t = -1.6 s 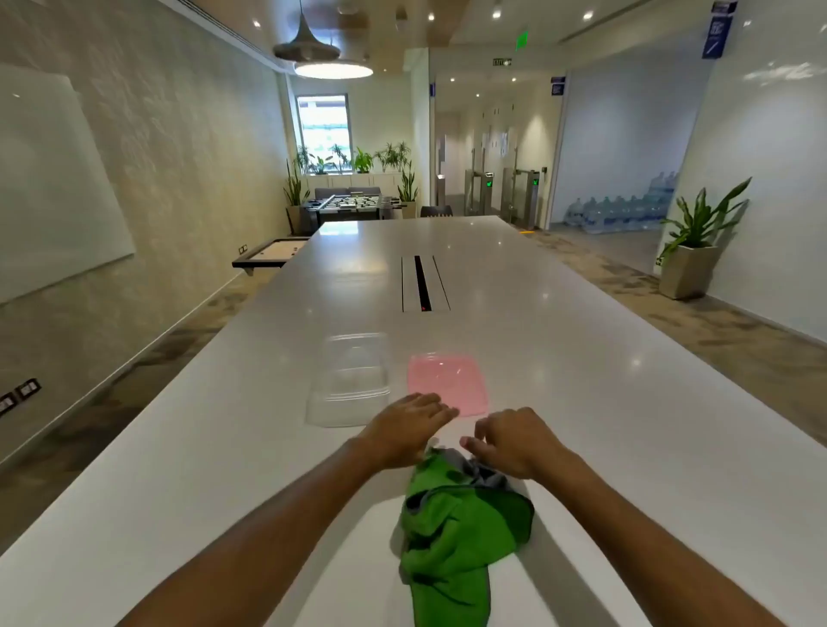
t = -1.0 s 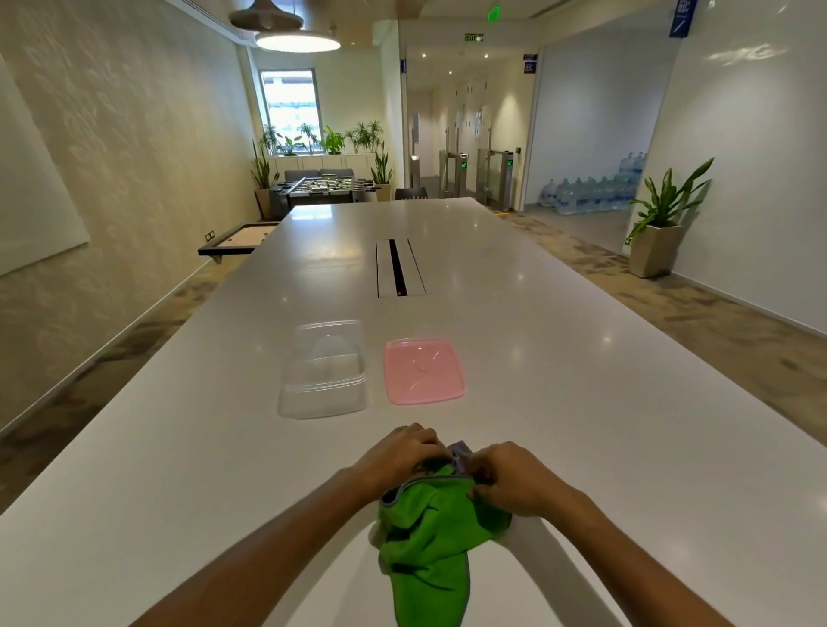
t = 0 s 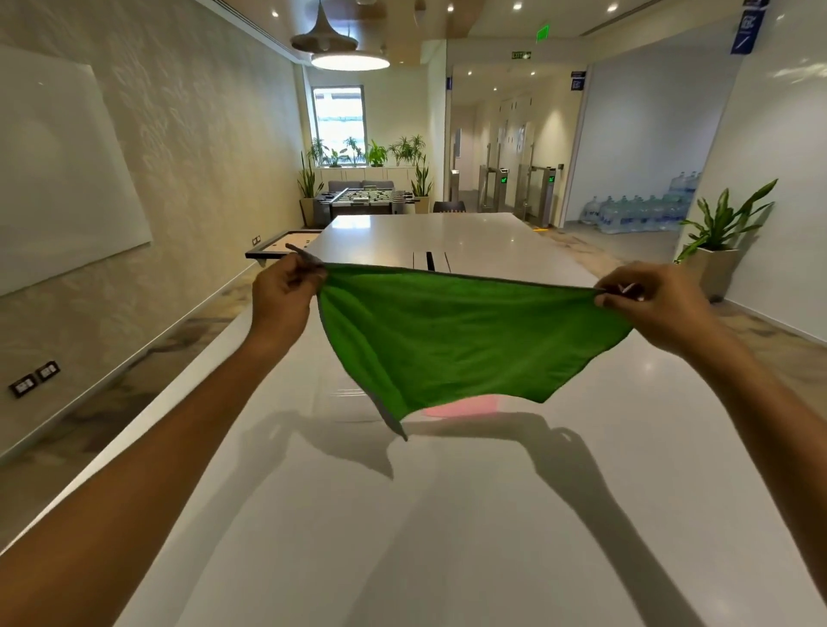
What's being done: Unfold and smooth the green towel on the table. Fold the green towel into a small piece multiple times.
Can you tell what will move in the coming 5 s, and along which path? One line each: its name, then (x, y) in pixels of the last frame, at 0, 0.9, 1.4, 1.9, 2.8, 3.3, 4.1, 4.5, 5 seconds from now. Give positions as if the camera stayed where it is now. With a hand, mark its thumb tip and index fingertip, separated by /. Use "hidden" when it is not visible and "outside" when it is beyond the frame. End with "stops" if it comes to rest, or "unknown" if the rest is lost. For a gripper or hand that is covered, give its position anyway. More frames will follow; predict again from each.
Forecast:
green and gray towel: (459, 336) (444, 542) (452, 548) (452, 548) (453, 551) (457, 560) (457, 577) (445, 578) (456, 575)
left hand: (318, 274)/(323, 263) (279, 603)/(299, 606) (334, 470)/(345, 474) (352, 441)/(357, 433) (332, 436)/(336, 431) (319, 463)/(325, 457) (306, 560)/(312, 553) (399, 523)/(405, 502) (403, 521)/(399, 486)
right hand: (597, 298)/(592, 290) outside (552, 526)/(561, 531) (541, 445)/(536, 434) (553, 446)/(546, 444) (574, 477)/(569, 475) (601, 558)/(587, 550) (459, 551)/(448, 503) (411, 529)/(427, 487)

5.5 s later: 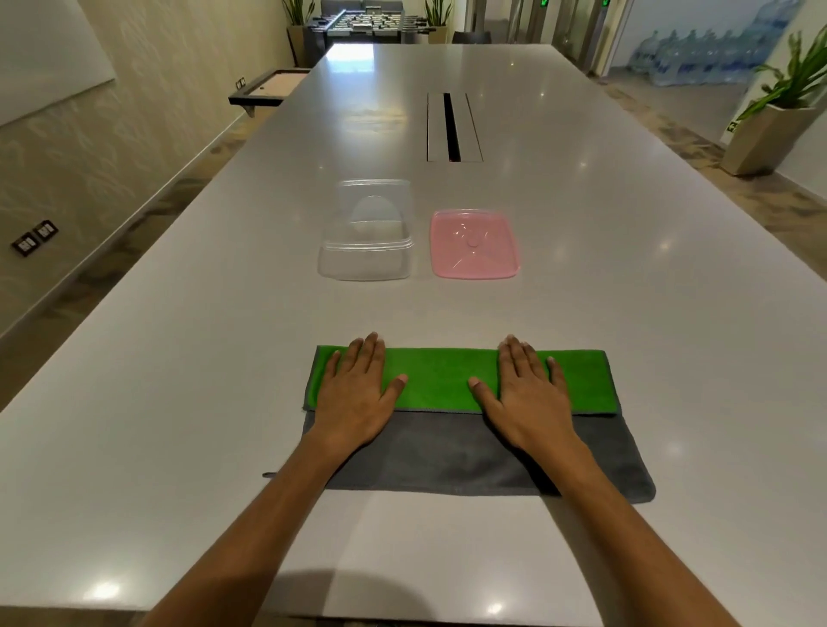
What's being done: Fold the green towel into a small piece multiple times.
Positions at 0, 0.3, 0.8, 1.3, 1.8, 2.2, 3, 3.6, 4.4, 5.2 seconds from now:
green and gray towel: (463, 420) (464, 419) (462, 420) (466, 419) (466, 424) (466, 423) (463, 393) stops
left hand: (399, 373)/(376, 335) (378, 369)/(348, 333) (363, 364)/(333, 329) (404, 472)/(407, 420) (423, 496)/(423, 476) (399, 479)/(403, 471) (362, 379)/(347, 387) (387, 354)/(385, 348) (406, 386)/(379, 339) (470, 377)/(442, 333)
right hand: (476, 377)/(506, 337) (511, 375)/(548, 338) (555, 382)/(586, 344) (540, 478)/(553, 431) (507, 504)/(505, 485) (531, 491)/(520, 475) (592, 400)/(597, 392) (541, 386)/(558, 353) (520, 383)/(550, 349) (580, 377)/(597, 386)

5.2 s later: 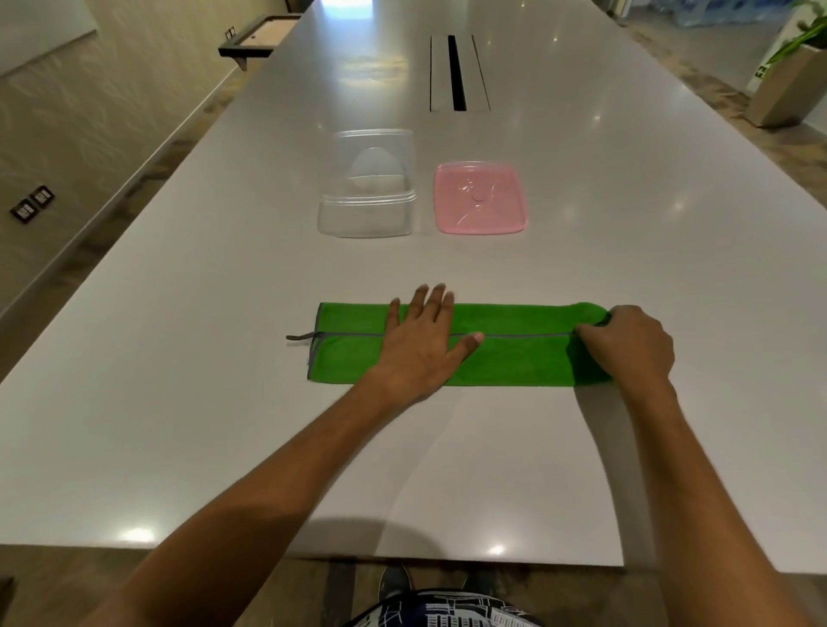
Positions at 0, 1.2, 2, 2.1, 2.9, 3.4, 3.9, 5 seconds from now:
green and gray towel: (465, 345) (430, 345) (418, 345) (417, 343) (432, 342) (461, 348) (478, 346) (471, 344)
left hand: (476, 332)/(447, 289) (440, 337)/(429, 298) (368, 319)/(339, 294) (355, 315)/(321, 293) (382, 301)/(374, 283) (473, 295)/(463, 265) (476, 299)/(484, 305) (474, 331)/(471, 303)
right hand: (588, 332)/(605, 341) (456, 302)/(468, 288) (441, 338)/(445, 303) (440, 337)/(444, 303) (442, 334)/(455, 297) (499, 321)/(493, 284) (496, 313)/(488, 285) (482, 320)/(474, 297)

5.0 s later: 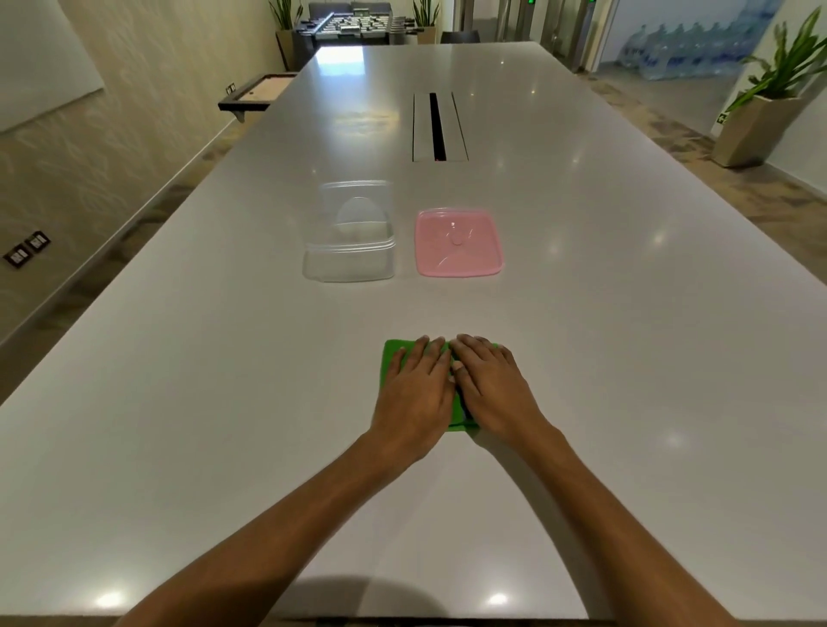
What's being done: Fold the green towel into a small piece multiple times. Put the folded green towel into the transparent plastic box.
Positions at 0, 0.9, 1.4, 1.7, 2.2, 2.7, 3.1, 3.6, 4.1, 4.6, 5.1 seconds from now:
green and gray towel: (448, 385) (441, 385) (442, 376) (437, 357) (435, 380) (424, 392) stops
left hand: (451, 373)/(448, 345) (376, 385)/(404, 360) (379, 360)/(408, 346) (379, 339)/(404, 327) (399, 354)/(402, 370) (392, 356)/(367, 331) (425, 387)/(420, 339) (410, 349)/(398, 313) (323, 251)/(291, 250) (317, 238)/(293, 255) (328, 237)/(305, 262)
right hand: (459, 362)/(451, 339) (496, 396)/(455, 369) (490, 373)/(457, 368) (493, 359)/(465, 352) (474, 360)/(462, 368) (461, 367)/(488, 350) (447, 377)/(440, 345) (446, 350)/(439, 324) (425, 233)/(426, 221) (398, 183)/(396, 188) (386, 169)/(376, 189)

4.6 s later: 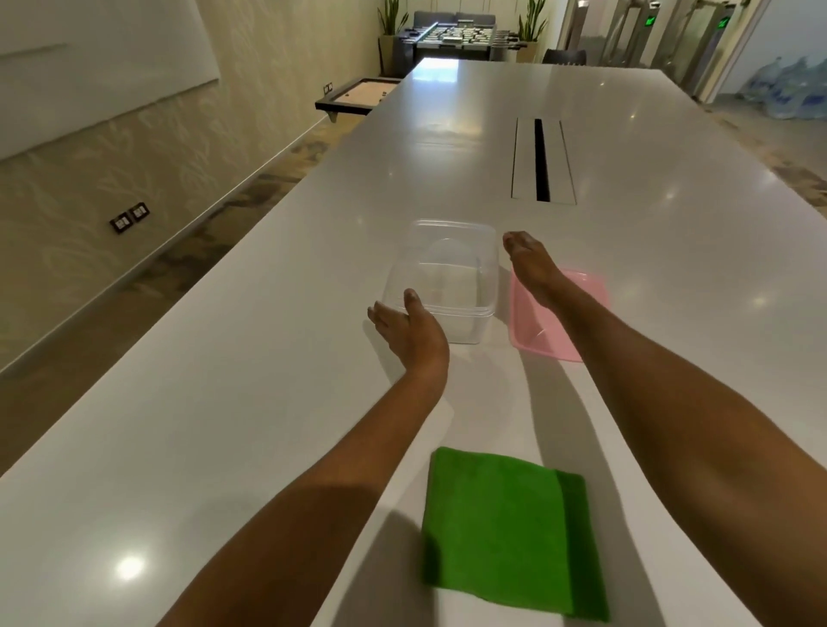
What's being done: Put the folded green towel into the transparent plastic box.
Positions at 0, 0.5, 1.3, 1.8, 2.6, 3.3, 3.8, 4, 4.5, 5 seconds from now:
green and gray towel: (512, 530) (512, 530) (512, 530) (512, 530) (512, 530) (512, 530) (509, 527) (514, 531) (516, 372) (493, 363)
transparent plastic box: (443, 281) (442, 278) (469, 289) (483, 352) (491, 375) (485, 381) stops
left hand: (406, 293)/(374, 303) (418, 292)/(385, 312) (383, 253)/(386, 262) (405, 276)/(434, 306) (391, 306)/(420, 321) (425, 456)/(418, 481) (485, 519)/(456, 501) (488, 536)/(463, 484) (481, 368)/(466, 325) (469, 354)/(451, 331)
right hand: (506, 238)/(500, 240) (493, 217)/(475, 234) (567, 251)/(546, 263) (584, 352)/(580, 354) (602, 388)/(580, 386) (565, 505)/(590, 489) (560, 529)/(566, 507) (566, 540)/(565, 501) (574, 381)/(583, 342) (532, 352)/(542, 351)

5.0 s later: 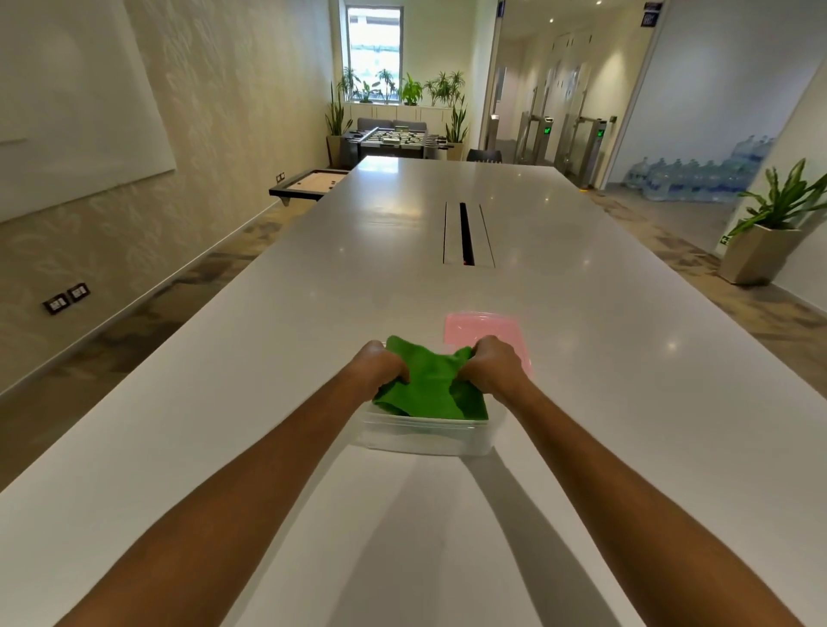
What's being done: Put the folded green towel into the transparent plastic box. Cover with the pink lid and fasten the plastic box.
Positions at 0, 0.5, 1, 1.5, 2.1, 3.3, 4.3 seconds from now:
green and gray towel: (429, 384) (429, 403) stops
pink plastic lid: (487, 340) (487, 340) (487, 340) (487, 340) (485, 343) (466, 259) (429, 378)
left hand: (409, 379)/(394, 363) (401, 392)/(398, 385) (423, 312)/(421, 306) (447, 308)/(447, 308) (447, 311)/(451, 315) (390, 230)/(398, 205) (372, 337)/(379, 333)
right hand: (459, 373)/(466, 371) (455, 381)/(456, 385) (487, 332)/(490, 326) (499, 379)/(492, 363) (496, 380)/(486, 376) (543, 257)/(558, 226) (496, 370)/(492, 372)

